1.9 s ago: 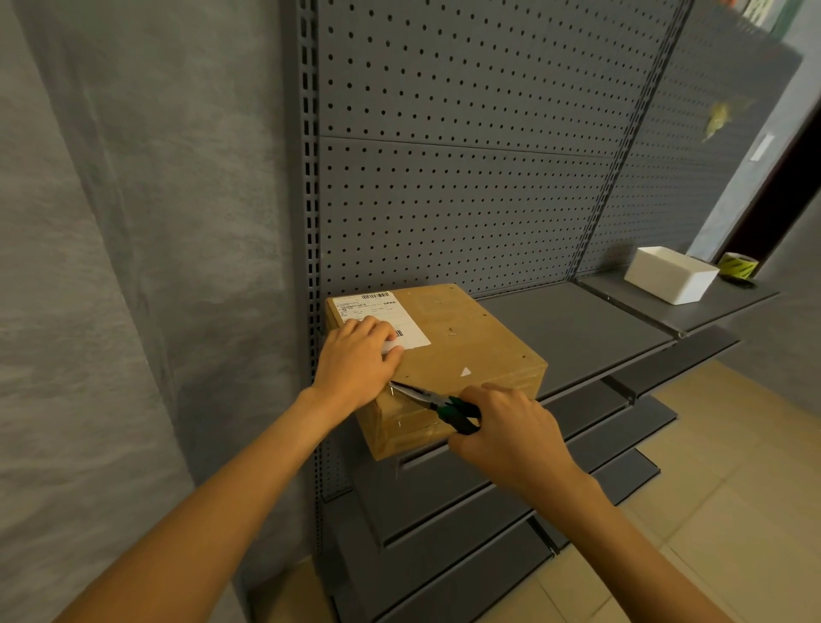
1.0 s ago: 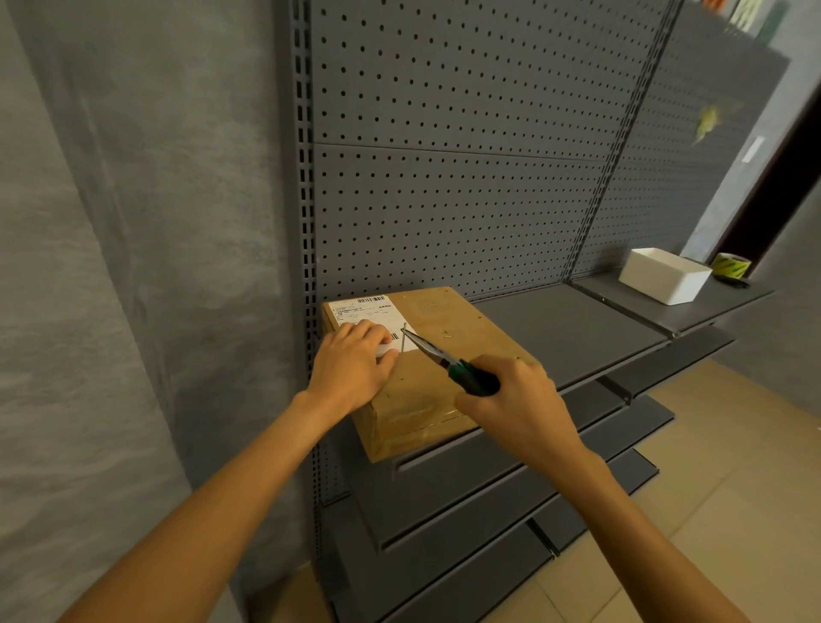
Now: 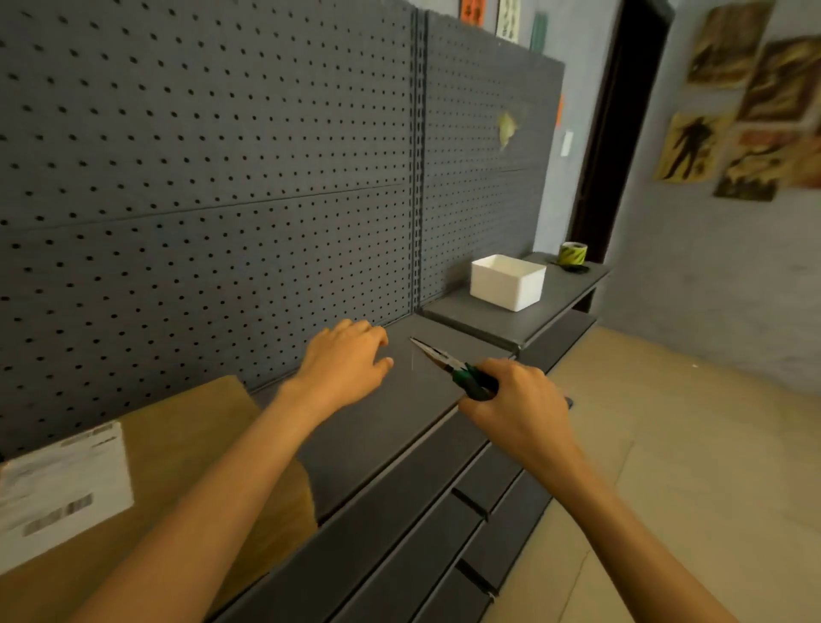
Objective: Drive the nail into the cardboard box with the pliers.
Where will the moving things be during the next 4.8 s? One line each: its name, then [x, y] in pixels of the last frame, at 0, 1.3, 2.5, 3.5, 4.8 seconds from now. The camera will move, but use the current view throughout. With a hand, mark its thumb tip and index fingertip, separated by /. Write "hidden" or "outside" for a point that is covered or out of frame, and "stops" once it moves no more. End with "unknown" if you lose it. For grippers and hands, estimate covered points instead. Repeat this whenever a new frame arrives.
green-handled needle-nose pliers: [459, 370] [639, 241] [547, 250] [506, 262] [448, 396]
thin metal nail: [412, 355] [612, 232] [529, 248] hidden hidden
left hand: [396, 352]/[387, 331] [589, 236]/[584, 229] [513, 259]/[499, 257] [486, 287]/[465, 284] [450, 465]/[413, 480]
right hand: [460, 389]/[467, 382] [639, 247]/[641, 246] [553, 256]/[552, 254] [515, 267]/[501, 256] [466, 401]/[437, 388]

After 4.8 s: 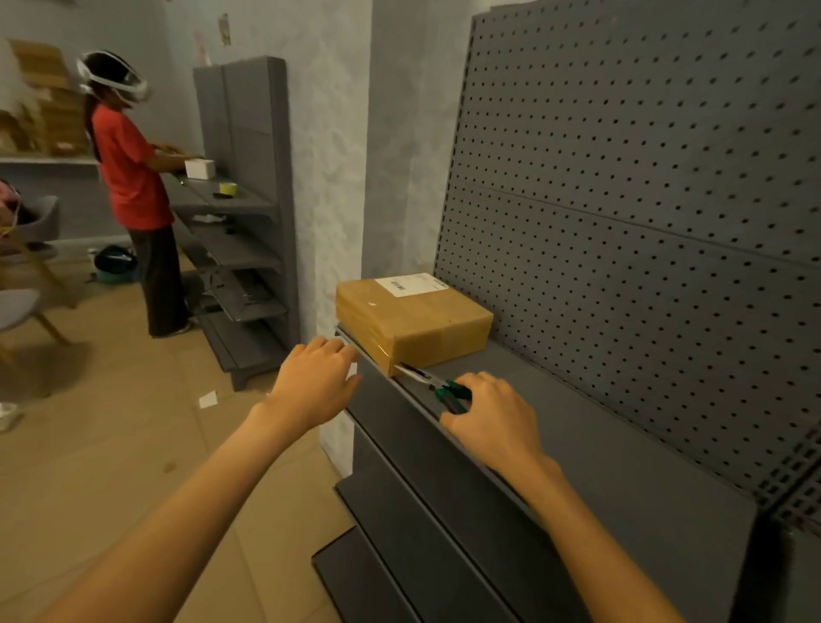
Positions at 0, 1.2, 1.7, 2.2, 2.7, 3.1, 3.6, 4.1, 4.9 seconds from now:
green-handled needle-nose pliers: [439, 385] [428, 285] [462, 288] [427, 305] [426, 302] [437, 301] [436, 303] [421, 309] [421, 311]
left hand: [365, 367]/[360, 348] [382, 271]/[386, 270] [415, 272]/[425, 268] [400, 281]/[414, 283] [398, 279]/[409, 283] [401, 288]/[402, 290] [411, 284]/[422, 283] stops
right hand: [438, 404]/[453, 384] [427, 293]/[435, 295] [457, 295]/[471, 297] [416, 308]/[435, 312] [414, 304]/[434, 308] [426, 302]/[447, 309] [424, 303]/[445, 309] [413, 313]/[427, 314] [415, 312]/[435, 306]

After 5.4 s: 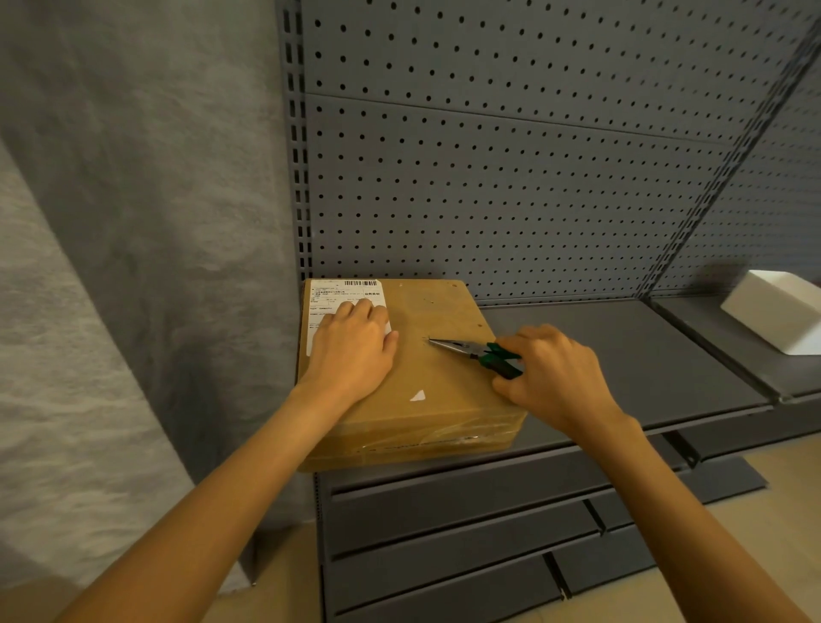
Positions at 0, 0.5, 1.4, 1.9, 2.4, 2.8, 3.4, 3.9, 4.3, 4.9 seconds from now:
green-handled needle-nose pliers: [482, 353] [483, 354] [488, 352] [498, 350] [628, 350] outside outside outside outside outside
left hand: [395, 324]/[382, 310] [394, 324]/[381, 312] [395, 326]/[382, 314] [399, 326]/[392, 313] [540, 314]/[533, 298] [747, 361]/[738, 337] outside outside [789, 278]/[784, 262] [755, 261]/[746, 244]
right hand: [493, 364]/[492, 337] [493, 368]/[494, 341] [495, 369]/[499, 346] [501, 362]/[514, 348] [629, 367]/[637, 358] outside outside outside outside outside

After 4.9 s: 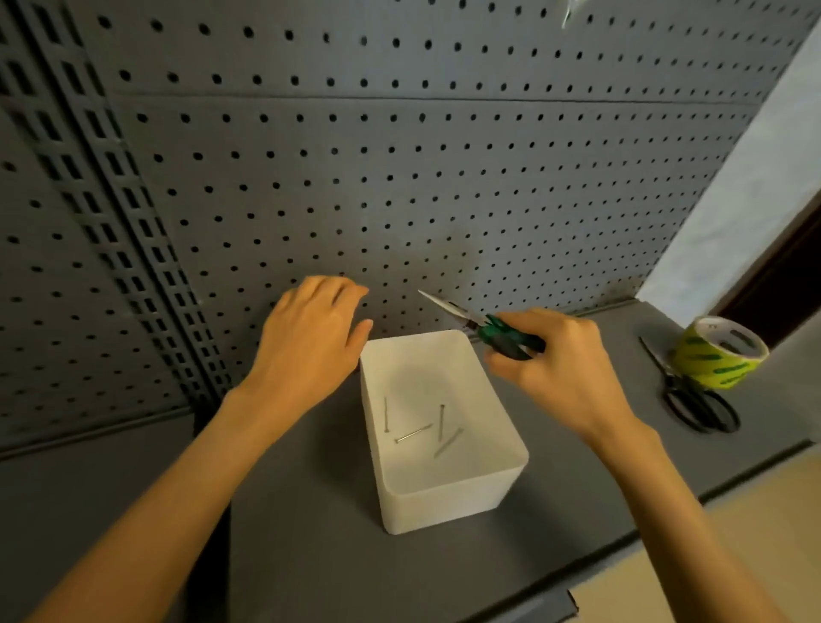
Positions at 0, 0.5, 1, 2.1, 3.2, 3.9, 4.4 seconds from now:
green-handled needle-nose pliers: [481, 326] [410, 306] outside hidden outside outside outside
left hand: [364, 324]/[358, 289] [284, 336]/[266, 300] outside unknown
right hand: [490, 350]/[492, 345] [421, 329]/[416, 314] outside unknown

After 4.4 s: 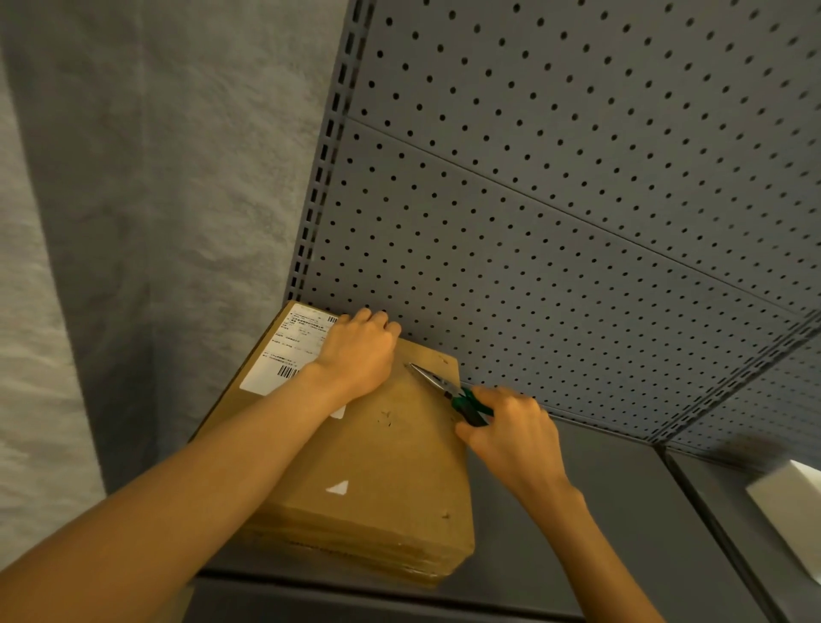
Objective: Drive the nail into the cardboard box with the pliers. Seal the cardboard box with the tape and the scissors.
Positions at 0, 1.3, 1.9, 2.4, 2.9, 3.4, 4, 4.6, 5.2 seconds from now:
green-handled needle-nose pliers: [457, 396] [659, 472] outside outside outside outside outside outside outside
left hand: [385, 336]/[392, 323] [564, 391]/[565, 376] outside outside outside outside outside outside outside
right hand: [462, 416]/[467, 401] [663, 507]/[667, 499] outside outside outside outside outside outside outside

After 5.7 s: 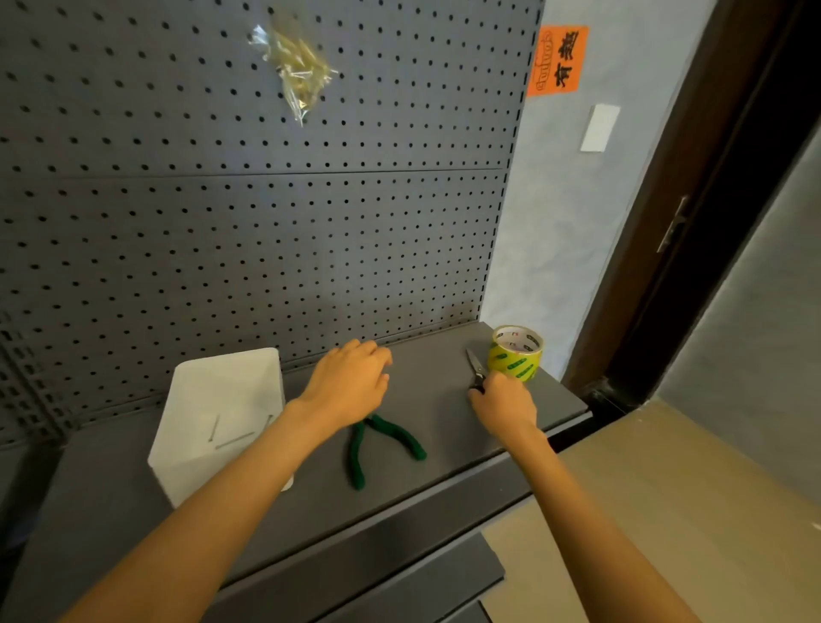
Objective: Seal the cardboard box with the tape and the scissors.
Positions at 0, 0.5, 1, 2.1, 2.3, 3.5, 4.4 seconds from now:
yellow tape roll: [514, 353] [514, 353] [517, 353] [407, 279] [331, 266] hidden hidden
black-handled scissors: [478, 374] [476, 380] [505, 393] [432, 345] [380, 335] hidden outside
left hand: [389, 364]/[391, 352] [460, 361]/[463, 348] [501, 351]/[515, 335] [401, 298]/[406, 278] [320, 290]/[324, 267] unknown
right hand: [472, 390]/[487, 394] [488, 389]/[502, 384] [517, 390]/[528, 384] [447, 355]/[454, 346] [389, 348]/[399, 339] unknown

